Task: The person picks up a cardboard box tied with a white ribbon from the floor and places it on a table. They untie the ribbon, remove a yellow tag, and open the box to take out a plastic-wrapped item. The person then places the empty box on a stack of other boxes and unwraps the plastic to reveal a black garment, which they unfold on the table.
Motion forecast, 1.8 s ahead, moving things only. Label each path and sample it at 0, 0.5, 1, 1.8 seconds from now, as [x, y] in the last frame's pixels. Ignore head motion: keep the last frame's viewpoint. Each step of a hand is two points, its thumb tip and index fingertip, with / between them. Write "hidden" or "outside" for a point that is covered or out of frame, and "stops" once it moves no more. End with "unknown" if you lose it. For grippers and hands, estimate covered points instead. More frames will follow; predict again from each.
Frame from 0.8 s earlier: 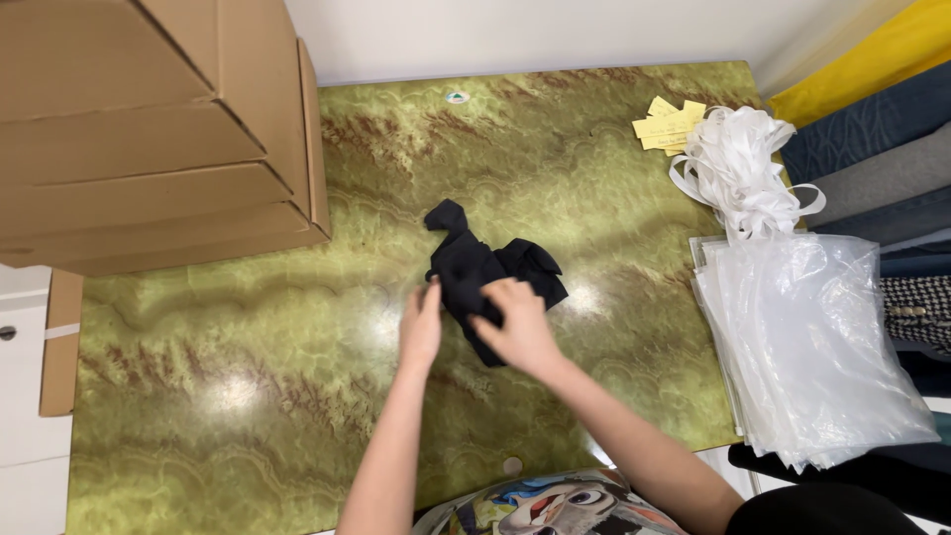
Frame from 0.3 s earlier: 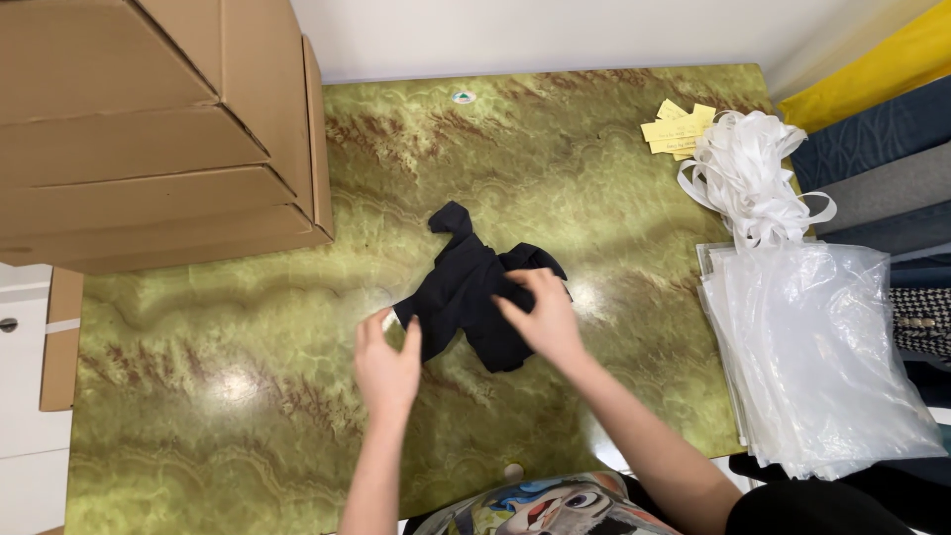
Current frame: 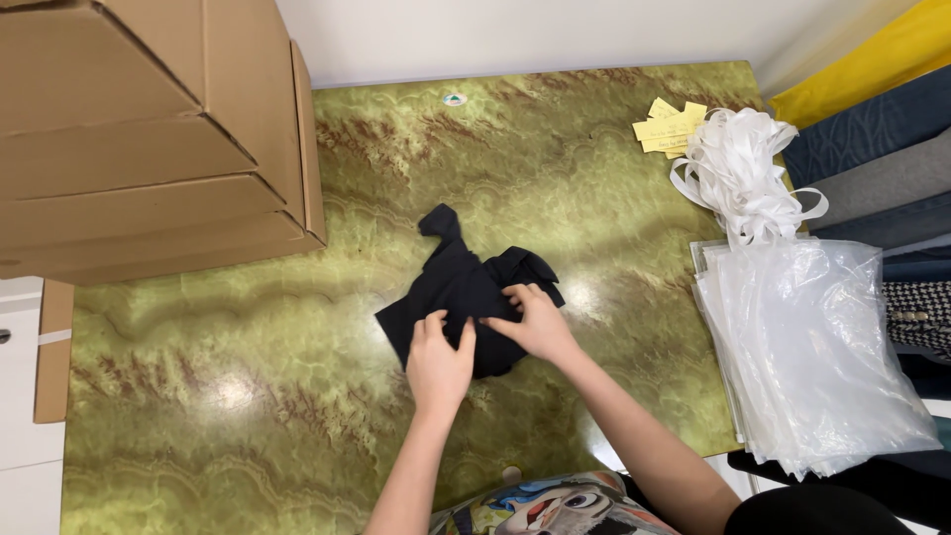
black garment: [467, 299] [447, 305] [429, 324] [436, 319]
left hand: [468, 322]/[445, 317] [454, 306]/[399, 315] [351, 350]/[300, 346] [260, 390]/[219, 380]
right hand: [487, 325]/[504, 295] [464, 345]/[453, 335] [476, 324]/[474, 288] [502, 305]/[504, 270]

